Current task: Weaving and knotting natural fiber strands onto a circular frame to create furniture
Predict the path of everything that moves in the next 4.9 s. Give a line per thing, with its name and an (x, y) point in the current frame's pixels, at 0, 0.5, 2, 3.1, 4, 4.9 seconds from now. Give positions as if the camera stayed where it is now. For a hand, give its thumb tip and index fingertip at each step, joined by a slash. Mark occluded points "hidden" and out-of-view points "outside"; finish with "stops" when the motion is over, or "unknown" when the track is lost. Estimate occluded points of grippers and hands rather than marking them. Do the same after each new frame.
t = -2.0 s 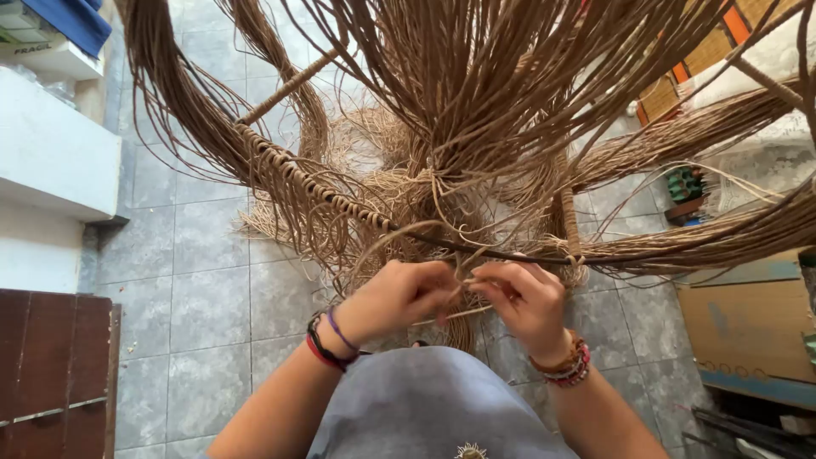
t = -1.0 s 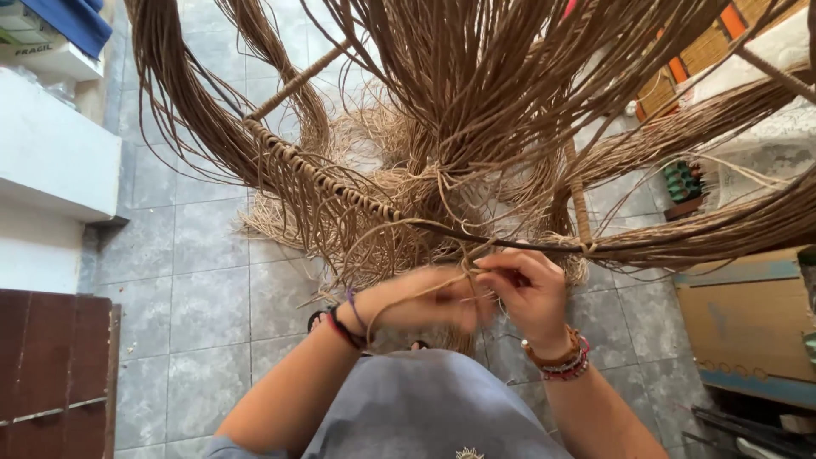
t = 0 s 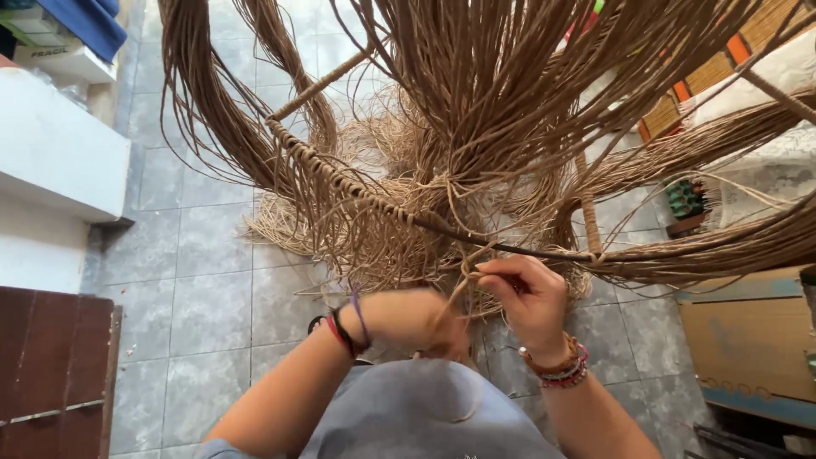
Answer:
circular metal frame with fiber bundles: (453, 166) (453, 166) (453, 166) (453, 166) (438, 157) (429, 148)
tan fiber strand: (453, 300) (464, 287) (443, 286) (418, 279) (391, 289) hidden
left hand: (457, 345)/(449, 356) (484, 297)/(468, 323) (377, 152)/(380, 204) (417, 291)/(426, 316) (374, 260)/(394, 237) (310, 196)/(327, 178)
right hand: (482, 274)/(484, 268) (479, 273)/(480, 267) (459, 286)/(464, 318) (457, 253)/(470, 213) (407, 224)/(429, 223) (410, 234)/(426, 224)

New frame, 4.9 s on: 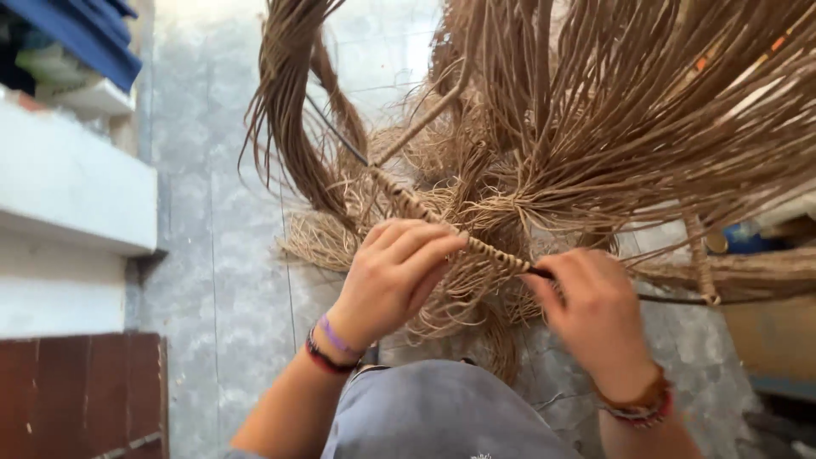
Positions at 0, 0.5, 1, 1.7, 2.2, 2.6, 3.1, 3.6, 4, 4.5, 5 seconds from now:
circular metal frame with fiber bundles: (523, 185) (533, 190) (545, 196) (551, 203) (556, 208) (528, 196) (526, 192) (513, 189) (533, 194) (525, 190) (511, 188)
left hand: (450, 263)/(464, 242) (513, 285)/(488, 269) (547, 296)/(545, 291) (646, 318)/(623, 310) (669, 322)/(651, 314) (551, 283)/(556, 275) (458, 259)/(447, 242) (583, 307)/(571, 300) (604, 302)/(596, 300) (497, 261)/(504, 224) (387, 202)/(382, 199)
right hand: (525, 281)/(539, 268) (590, 301)/(602, 299) (595, 301)/(602, 288) (690, 319)/(706, 302) (681, 324)/(702, 303) (680, 315)/(692, 298) (663, 317)/(697, 303) (628, 315)/(658, 304) (631, 318)/(672, 302) (638, 318)/(690, 302) (652, 319)/(707, 305)

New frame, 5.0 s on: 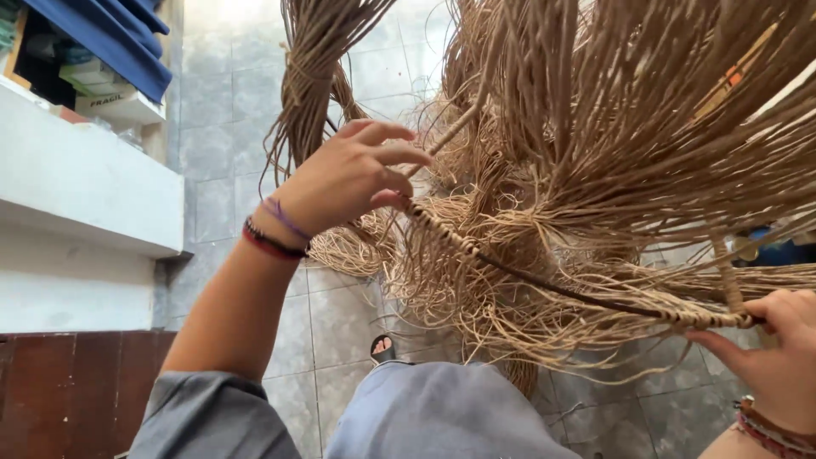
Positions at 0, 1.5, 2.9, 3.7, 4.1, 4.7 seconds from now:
circular metal frame with fiber bundles: (535, 198) (510, 132) (581, 187) (597, 193) (577, 198) (575, 200)
left hand: (413, 212)/(408, 209) (427, 198)/(413, 195) (508, 266)/(511, 233) (535, 363)/(523, 342) (599, 317)/(592, 253) (618, 375)/(604, 361)
right hand: (683, 332)/(742, 318) (428, 211)/(446, 216) (501, 265)/(510, 271) (574, 328)/(573, 298) (633, 329)/(661, 298) (622, 321)/(630, 297)

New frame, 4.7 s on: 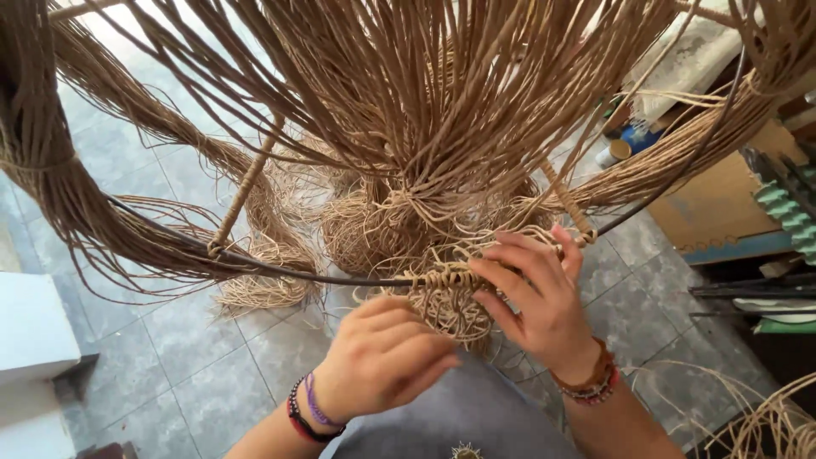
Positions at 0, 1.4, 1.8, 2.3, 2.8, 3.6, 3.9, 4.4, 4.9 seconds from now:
circular metal frame with fiber bundles: (408, 181) outside stops
left hand: (459, 361)/(451, 347) outside outside outside outside outside outside outside outside
right hand: (475, 290)/(472, 265) outside outside outside outside outside outside outside outside

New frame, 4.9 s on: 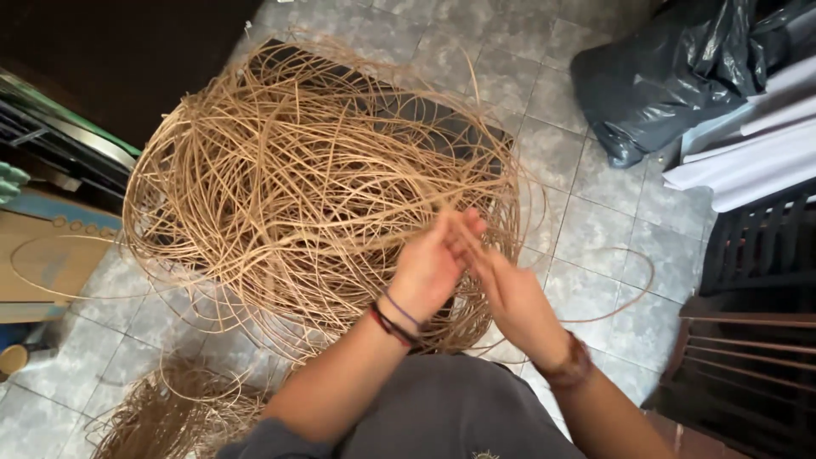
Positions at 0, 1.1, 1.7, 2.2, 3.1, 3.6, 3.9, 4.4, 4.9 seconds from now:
tan fiber strand: (459, 227) (472, 223) (459, 233) (451, 264) outside outside outside outside outside
left hand: (445, 213)/(466, 210) (443, 204)/(464, 202) (423, 208)/(441, 200) (427, 245)/(440, 225) outside outside outside outside outside
right hand: (478, 268)/(473, 266) (489, 263)/(480, 259) (489, 282)/(480, 293) (496, 322)/(491, 340) (486, 450)/(482, 449) outside outside outside outside

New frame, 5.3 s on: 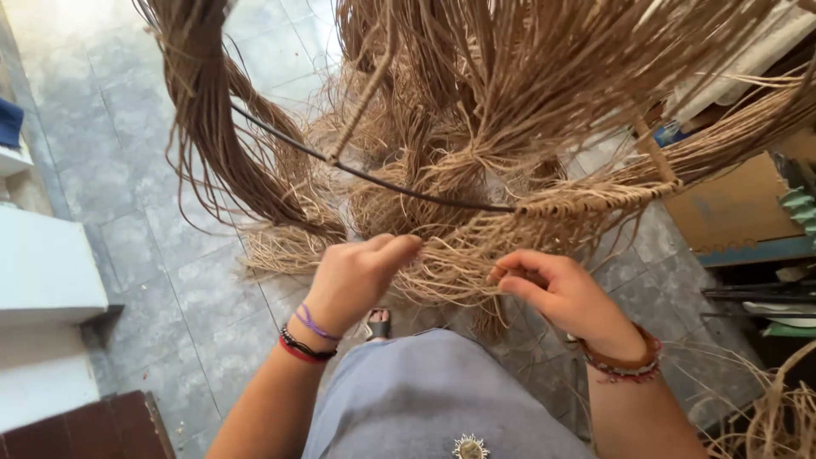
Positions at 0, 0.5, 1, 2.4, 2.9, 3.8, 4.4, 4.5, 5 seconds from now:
tan fiber strand: (456, 261) (425, 249) (417, 237) (460, 234) (465, 219) (443, 228) (439, 228) (436, 225) (433, 223)
left hand: (406, 257)/(418, 249) (351, 216)/(368, 212) (345, 203)/(364, 199) (442, 294)/(430, 287) (464, 202)/(470, 191) (441, 244)/(439, 256) (436, 282)/(428, 283) (445, 261)/(437, 275) (407, 316)/(403, 311)
right hand: (500, 287)/(493, 276) (499, 284)/(491, 279) (484, 279)/(482, 281) (457, 263)/(442, 236) (470, 247)/(469, 234) (449, 252)/(448, 240) (445, 249)/(443, 235) (446, 246)/(442, 233) (445, 241)/(438, 228)

